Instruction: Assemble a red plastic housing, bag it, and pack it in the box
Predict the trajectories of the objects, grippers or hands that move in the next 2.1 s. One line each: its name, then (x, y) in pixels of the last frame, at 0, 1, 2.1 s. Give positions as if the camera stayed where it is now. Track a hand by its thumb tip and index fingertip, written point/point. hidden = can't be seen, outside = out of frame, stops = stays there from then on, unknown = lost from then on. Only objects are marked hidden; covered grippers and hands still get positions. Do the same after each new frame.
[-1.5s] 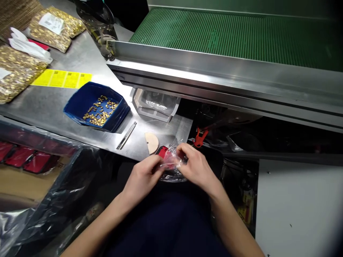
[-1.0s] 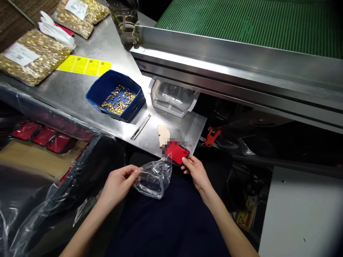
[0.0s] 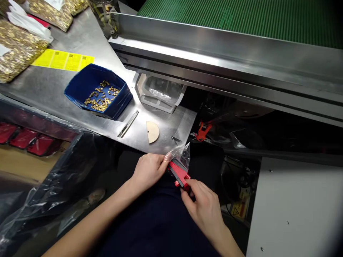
red plastic housing: (180, 173) (190, 167) (172, 162)
small clear plastic bag: (180, 158) (189, 161) (173, 164)
left hand: (171, 156)/(159, 170) (187, 172)/(191, 172) (157, 157)/(159, 156)
right hand: (186, 190)/(184, 187) (188, 179)/(191, 183) (193, 180)/(188, 180)

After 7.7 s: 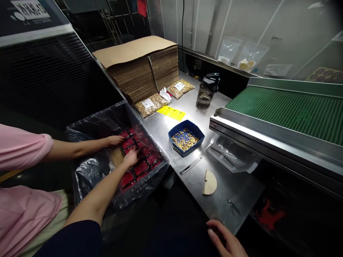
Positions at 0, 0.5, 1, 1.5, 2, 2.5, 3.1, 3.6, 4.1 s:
small brass inserts: hidden hidden hidden hidden hidden hidden (202, 156) (230, 219) (245, 228)

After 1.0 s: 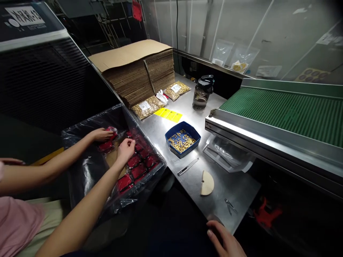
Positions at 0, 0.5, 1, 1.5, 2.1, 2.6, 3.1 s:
small brass inserts: hidden hidden hidden hidden (198, 158) (226, 219) (240, 227)
left hand: (136, 141)/(135, 143) (189, 137)/(187, 136) (186, 134)/(183, 133) unknown

